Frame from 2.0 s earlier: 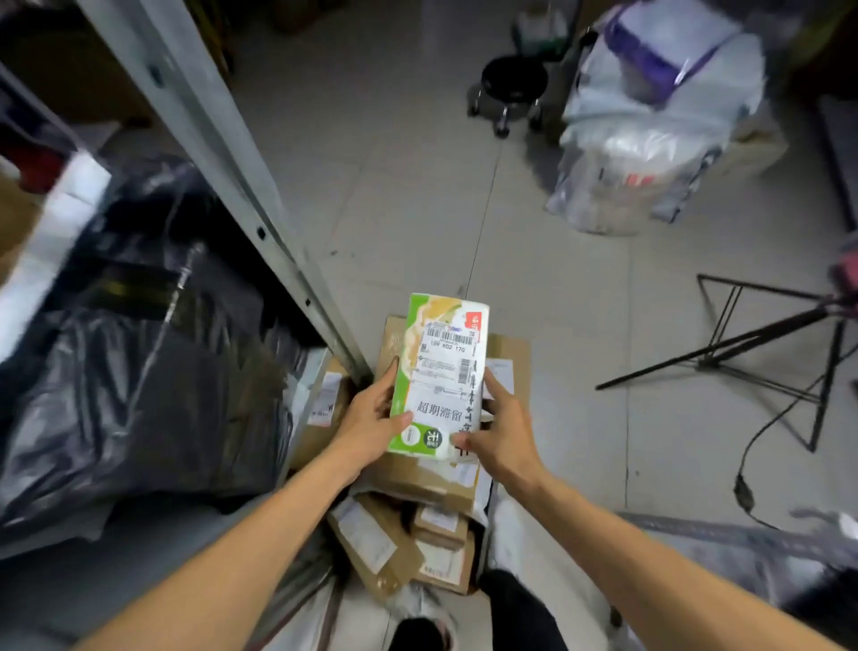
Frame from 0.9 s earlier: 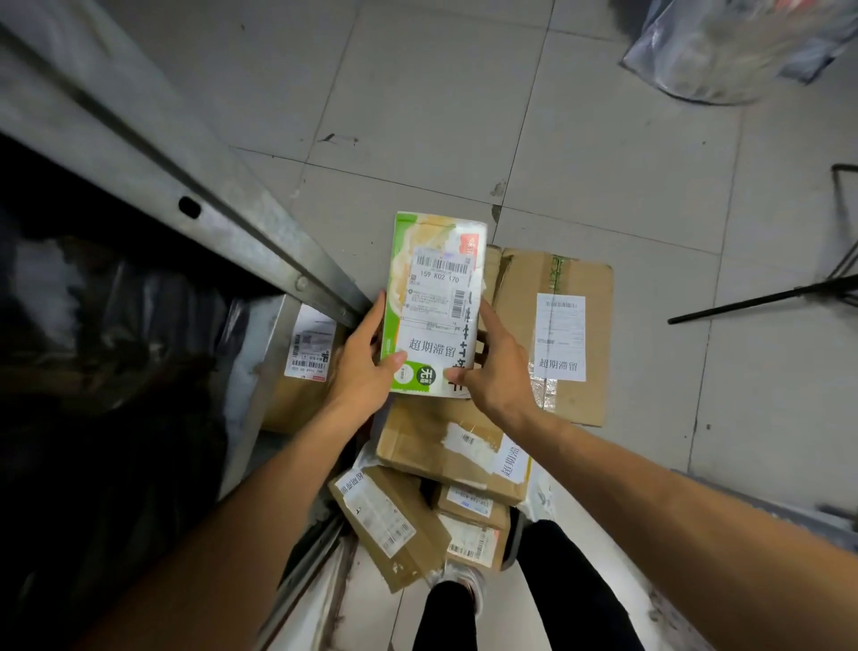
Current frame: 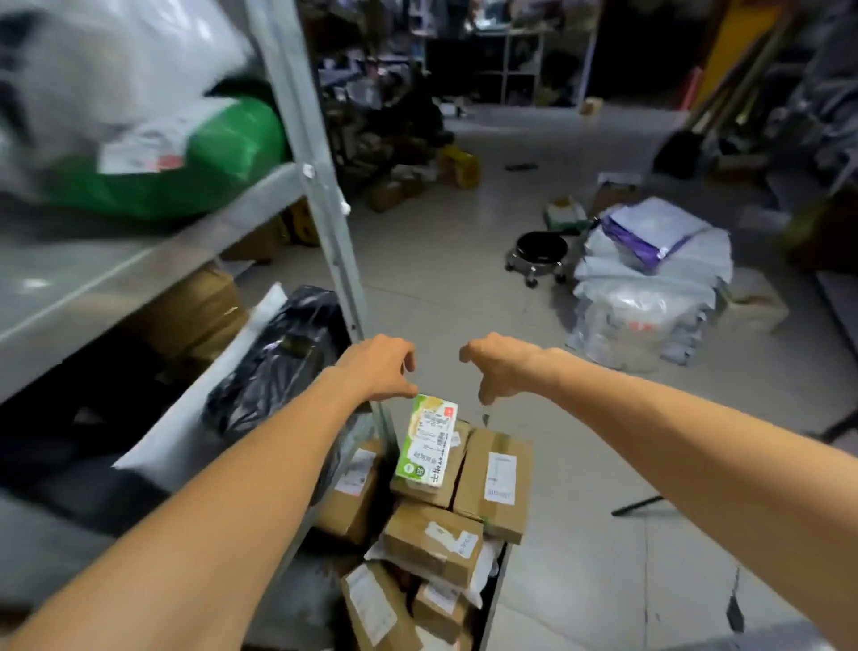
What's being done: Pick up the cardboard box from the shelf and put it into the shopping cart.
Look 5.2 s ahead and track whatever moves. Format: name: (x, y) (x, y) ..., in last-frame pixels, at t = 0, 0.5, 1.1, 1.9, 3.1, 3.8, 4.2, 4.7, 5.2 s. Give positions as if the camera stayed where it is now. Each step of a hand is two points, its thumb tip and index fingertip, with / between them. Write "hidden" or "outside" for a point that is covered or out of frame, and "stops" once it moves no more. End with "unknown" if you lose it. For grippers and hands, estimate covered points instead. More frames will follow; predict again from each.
left hand: (417, 389)/(411, 369) outside unknown
right hand: (483, 400)/(469, 363) outside/(139, 622) unknown

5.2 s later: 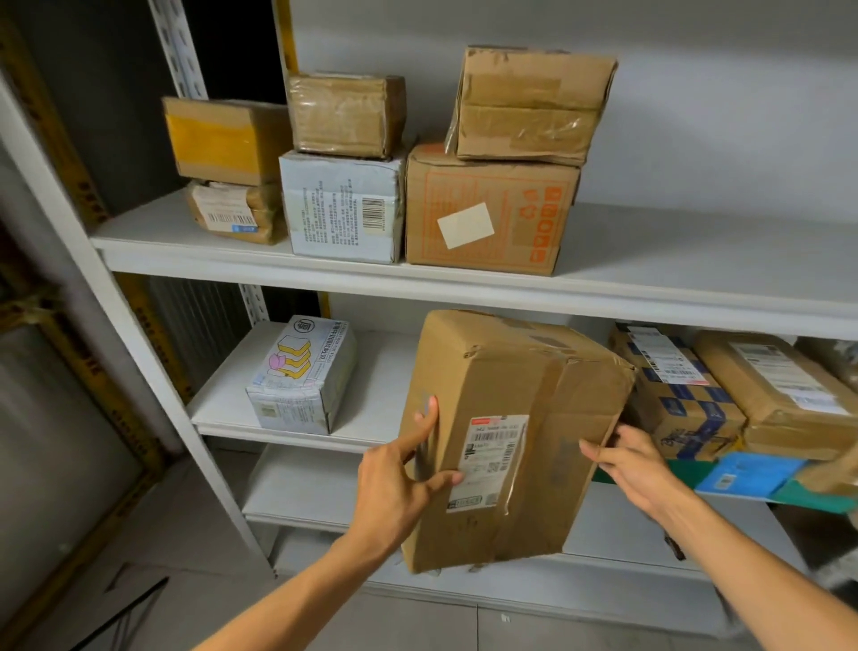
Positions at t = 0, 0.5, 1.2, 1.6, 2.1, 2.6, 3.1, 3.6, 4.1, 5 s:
large brown cardboard box with handwriting: (509, 440) (491, 463) (500, 470) (483, 418) (480, 429) (449, 395) (435, 395) (411, 382) stops
left hand: (467, 478)/(434, 393) (410, 439)/(410, 417) (376, 417)/(402, 435) (376, 361)/(402, 379) (384, 371)/(394, 413) (372, 436)/(392, 416) (386, 412)/(371, 405) (357, 387)/(366, 360) (393, 379)/(385, 373) (669, 432)/(652, 407)
right hand: (579, 453)/(577, 430) (532, 422)/(565, 412) (584, 379)/(569, 415) (591, 370)/(562, 402) (569, 365)/(552, 382) (525, 448)/(515, 390) (482, 431)/(494, 400) (447, 408)/(465, 378) (477, 407)/(490, 397) (776, 455)/(752, 428)

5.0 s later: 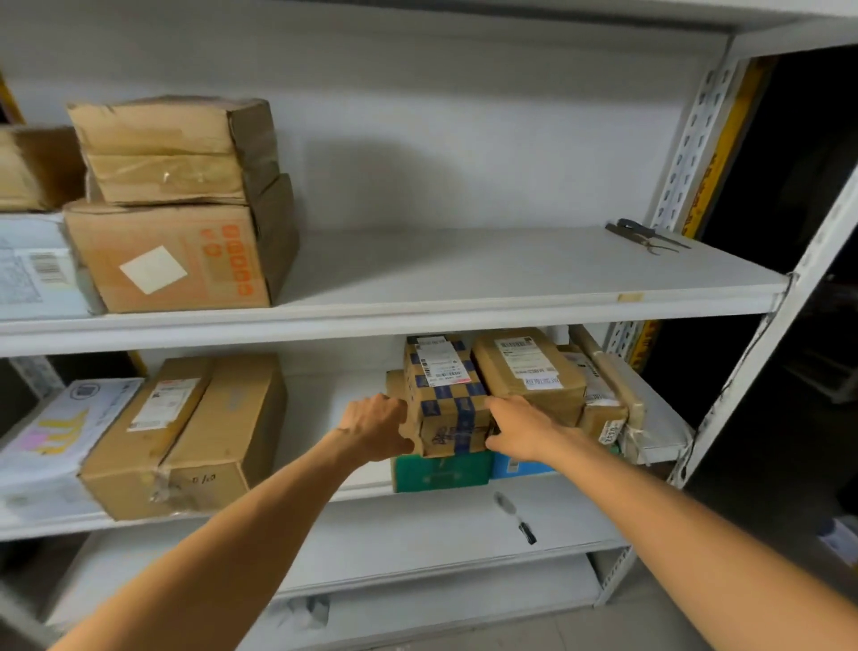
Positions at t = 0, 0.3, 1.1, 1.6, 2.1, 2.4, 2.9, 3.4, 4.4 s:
blue checkered cardboard box: (445, 391) (445, 391) (438, 397) (428, 424) (430, 451) (542, 505) outside hidden hidden
left hand: (413, 435)/(405, 414) (417, 434)/(407, 413) (432, 413)/(417, 407) (407, 451)/(388, 416) (392, 479)/(388, 412) (495, 526)/(502, 446) outside unknown
right hand: (487, 437)/(475, 417) (483, 432)/(480, 404) (453, 406)/(471, 403) (440, 475)/(465, 402) (428, 512)/(466, 419) (525, 581)/(598, 489) unknown

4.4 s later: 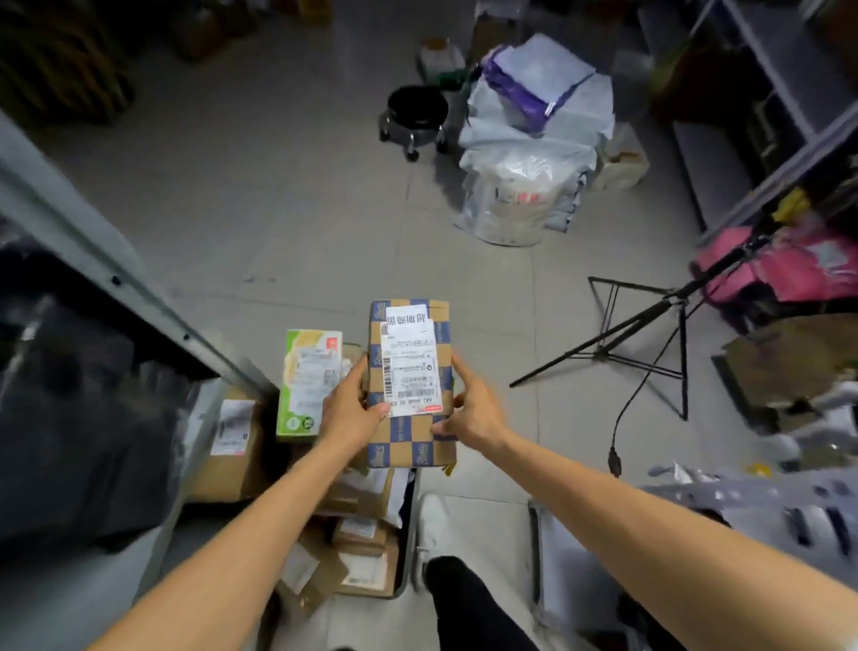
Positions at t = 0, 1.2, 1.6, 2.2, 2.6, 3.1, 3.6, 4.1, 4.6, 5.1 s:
blue checkered cardboard box: (410, 383) (380, 385) (383, 404) (383, 404) (383, 404) hidden hidden hidden hidden hidden
left hand: (389, 405)/(367, 353) (371, 404)/(360, 373) (373, 397)/(367, 353) (193, 650)/(121, 509) unknown
right hand: (439, 434)/(442, 351) (395, 400)/(404, 367) (401, 410)/(405, 362) (301, 621)/(257, 418) unknown

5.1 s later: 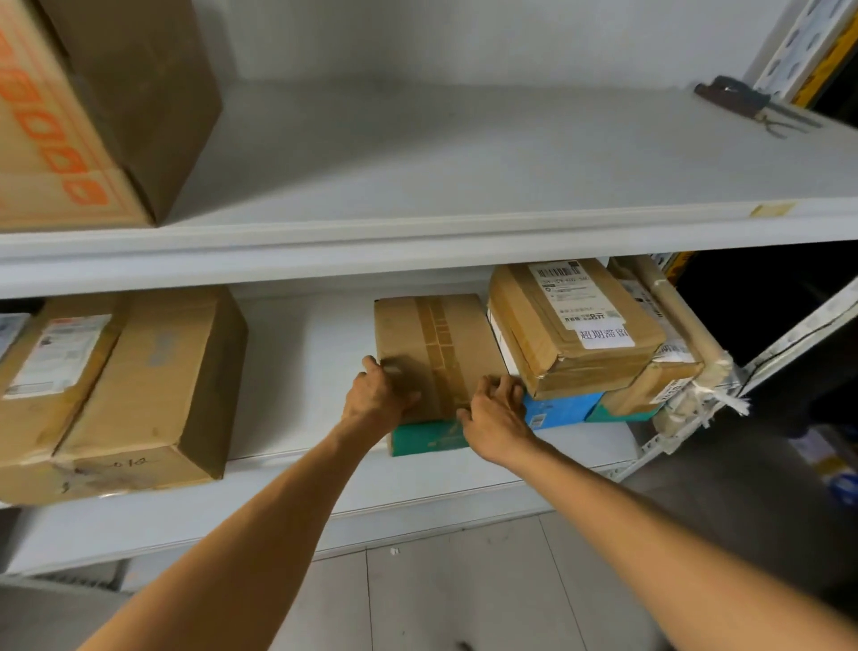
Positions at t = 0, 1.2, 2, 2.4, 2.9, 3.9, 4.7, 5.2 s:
cardboard box with green sides: (437, 369) (386, 405) (344, 462) (367, 467) (370, 430) (326, 368) stops
left hand: (414, 389)/(381, 368) (352, 437)/(332, 400) (291, 554)/(224, 426) (258, 537)/(252, 434) (214, 428)/(299, 469) (268, 419)/(254, 375) (277, 406)/(256, 377) (276, 401)/(252, 364)
right hand: (462, 403)/(489, 377) (415, 428)/(463, 369) (400, 429)/(417, 405) (424, 421)/(428, 407) (469, 388)/(447, 403) (368, 408)/(380, 368) (358, 398)/(369, 367) (355, 394)/(377, 366)

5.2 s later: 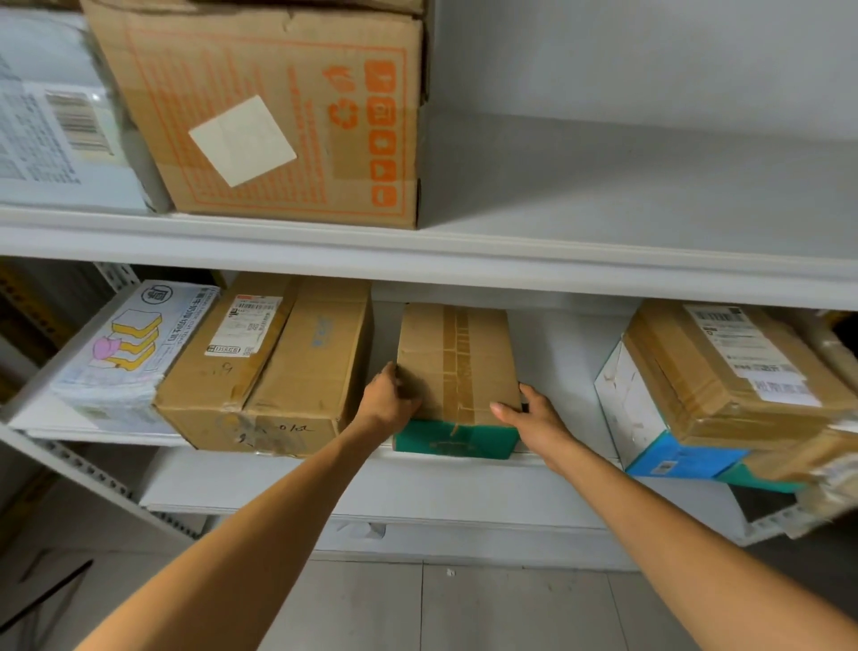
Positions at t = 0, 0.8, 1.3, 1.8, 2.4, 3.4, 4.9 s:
small brown cardboard box with white labels: (737, 370) (737, 370) (737, 370) (736, 369) (711, 369) (808, 567) hidden
left hand: (416, 396)/(395, 359) (628, 469)/(604, 421) (780, 502)/(738, 444) (751, 418)/(702, 392) (750, 392)/(710, 377) (786, 612)/(762, 535) unknown
right hand: (489, 404)/(506, 380) (692, 500)/(698, 449) outside outside (802, 397)/(785, 356) outside unknown

